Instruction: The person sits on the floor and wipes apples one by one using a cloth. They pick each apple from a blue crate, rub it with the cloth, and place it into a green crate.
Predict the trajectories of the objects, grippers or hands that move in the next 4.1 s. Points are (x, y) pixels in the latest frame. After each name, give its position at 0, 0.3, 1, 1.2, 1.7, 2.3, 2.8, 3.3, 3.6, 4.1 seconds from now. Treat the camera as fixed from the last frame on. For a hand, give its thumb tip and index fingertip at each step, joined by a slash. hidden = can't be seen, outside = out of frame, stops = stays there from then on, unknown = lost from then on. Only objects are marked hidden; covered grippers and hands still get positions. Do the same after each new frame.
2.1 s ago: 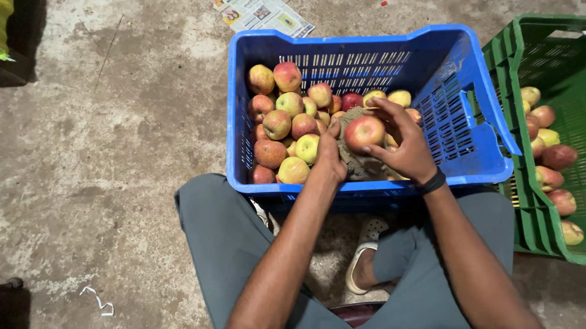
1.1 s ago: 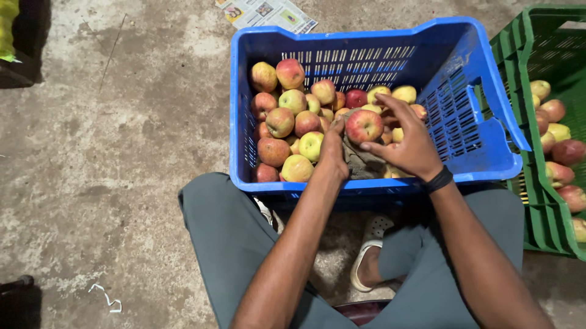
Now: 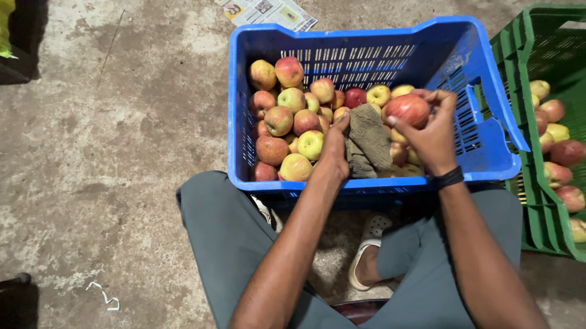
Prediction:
grey-brown cloth: (367, 140) (358, 150) (362, 140) (368, 136) (386, 123) (375, 121) (331, 106) (334, 105) (350, 117) (363, 131)
red apple: (407, 111) (367, 136) (562, 132) (561, 133) stops
yellow apple with red blush: hidden hidden hidden hidden (360, 162) (360, 162) (360, 162) (371, 152) (431, 113) (389, 110)
left hand: (348, 113)/(366, 113) (338, 114)/(358, 112) (358, 121)/(353, 114) (364, 120)/(361, 113) (341, 101)/(348, 95) (357, 103)/(358, 103) (312, 88)/(324, 80) (307, 91)/(319, 81) (325, 103)/(345, 94) (344, 110)/(359, 103)
right hand: (386, 121)/(421, 95) (362, 157)/(360, 117) outside/(579, 113) (556, 92)/(568, 88) (385, 127)/(390, 104) (383, 123)/(388, 108) (374, 145)/(376, 126) (362, 158)/(367, 132) (407, 128)/(432, 96) (376, 132)/(393, 94)

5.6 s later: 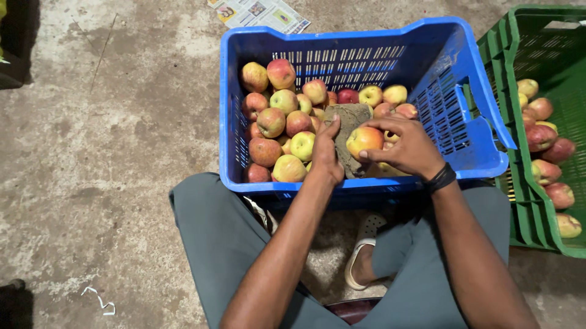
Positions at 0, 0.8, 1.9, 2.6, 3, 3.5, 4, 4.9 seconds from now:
yellow apple with red blush: (364, 143) (362, 116) (362, 135) (365, 130) (367, 119) (372, 119) (357, 111) (363, 127)
right hand: (362, 154)/(366, 123) (360, 125)/(375, 100) (362, 150)/(361, 114) (368, 132)/(368, 105) (360, 139)/(372, 106) (362, 136)/(373, 97) (354, 122)/(375, 93) (355, 144)/(363, 108)

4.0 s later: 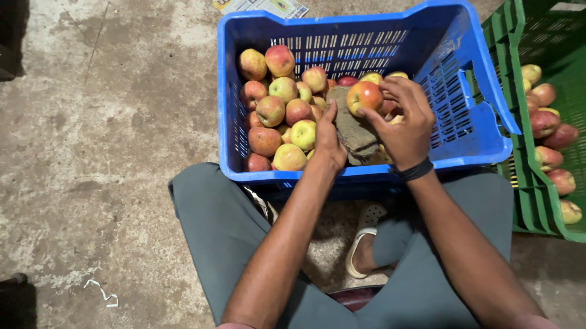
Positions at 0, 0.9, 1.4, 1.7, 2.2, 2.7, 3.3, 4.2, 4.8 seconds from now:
yellow apple with red blush: (364, 99) (369, 116) (369, 106) (366, 124) (369, 134) (371, 126) (365, 111) (368, 110) (367, 131)
right hand: (359, 111)/(381, 82) (359, 134)/(368, 97) (357, 126)/(375, 85) (366, 138)/(372, 103) (369, 150)/(366, 108) (371, 138)/(369, 101) (363, 139)/(374, 88) (357, 134)/(366, 92) (356, 150)/(353, 109)

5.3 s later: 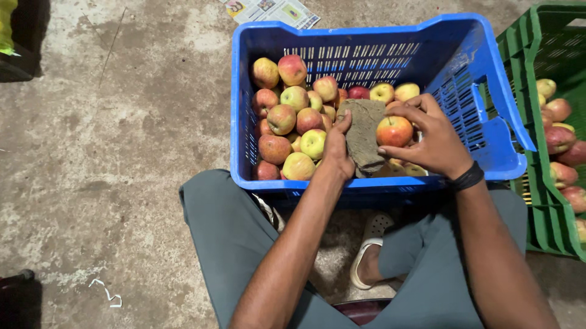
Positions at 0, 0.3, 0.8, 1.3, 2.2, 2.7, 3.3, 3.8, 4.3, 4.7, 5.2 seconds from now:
yellow apple with red blush: (395, 133) (374, 123) (375, 122) (379, 124) (358, 137) (374, 137) (377, 151) (378, 128) (373, 135) (373, 141) (384, 126)
left hand: (348, 112)/(367, 110) (348, 111)/(367, 109) (348, 112)/(365, 111) (345, 113)/(364, 110) (345, 113)/(365, 116) (347, 114)/(366, 113) (346, 115)/(367, 114) (350, 115)/(366, 112) (352, 114)/(368, 113) (354, 116)/(375, 118) (355, 114)/(375, 116)
right hand: (382, 152)/(388, 113) (364, 147)/(376, 102) (364, 143)/(377, 105) (365, 143)/(384, 105) (366, 156)/(362, 117) (375, 150)/(376, 107) (375, 167)/(365, 132) (371, 149)/(378, 108) (374, 152)/(378, 116) (381, 150)/(387, 120) (370, 151)/(385, 111)

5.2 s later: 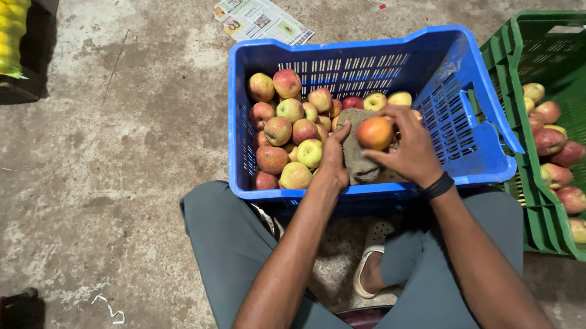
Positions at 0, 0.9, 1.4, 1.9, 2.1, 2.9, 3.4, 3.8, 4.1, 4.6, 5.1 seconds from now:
grey-brown cloth: (358, 146) (361, 144) (354, 146) (352, 151) (350, 146) (316, 117) (352, 140) (354, 150) stops
yellow apple with red blush: (375, 133) (560, 101) hidden hidden hidden hidden hidden hidden hidden hidden hidden
orange-red and yellow apple: hidden hidden hidden hidden hidden hidden (403, 124) (367, 135) (373, 150) (368, 132) (371, 124)
left hand: (349, 122)/(368, 123) (343, 124)/(362, 123) (335, 125)/(353, 122) (330, 129)/(350, 122) (326, 128)/(348, 120) (272, 122)/(295, 101) (320, 118)/(346, 109) (334, 117)/(359, 115) (342, 120)/(368, 122) (341, 122)/(368, 123) (341, 124)/(358, 123)
right hand: (363, 157)/(376, 118) (533, 114)/(574, 94) (507, 116)/(513, 109) (377, 121)/(372, 103) (376, 131)/(376, 118) (348, 156)/(356, 132) (388, 147)/(403, 107) (361, 157)/(364, 118) (365, 165)/(365, 131) (372, 151)/(379, 114) (368, 145)/(381, 108)

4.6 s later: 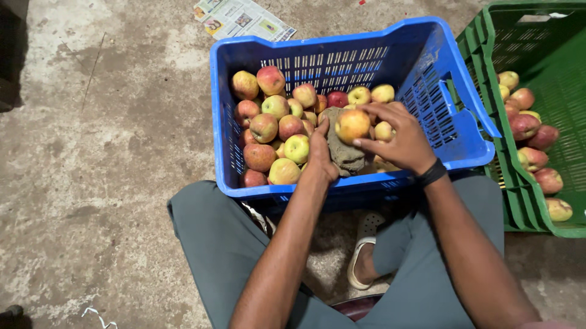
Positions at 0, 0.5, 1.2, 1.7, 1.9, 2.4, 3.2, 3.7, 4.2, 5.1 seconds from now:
orange-red and yellow apple: (353, 125) (355, 117) (357, 119) (358, 122) (350, 133) (366, 118) (356, 127) (361, 122) (354, 125) (354, 140)
left hand: (327, 117)/(353, 117) (326, 119)/(344, 118) (330, 115)/(351, 114) (330, 115)/(352, 115) (327, 117)/(352, 117) (340, 117)/(360, 119) (333, 113)/(353, 112) (335, 116)/(355, 117) stops
right hand: (357, 144)/(362, 108) (353, 138)/(363, 101) (355, 140)/(367, 105) (362, 120)/(365, 101) (349, 153)/(355, 117) (355, 132)/(367, 98) (350, 148)/(360, 110) (350, 137)/(367, 106) (351, 145)/(366, 108) (353, 156)/(347, 121)

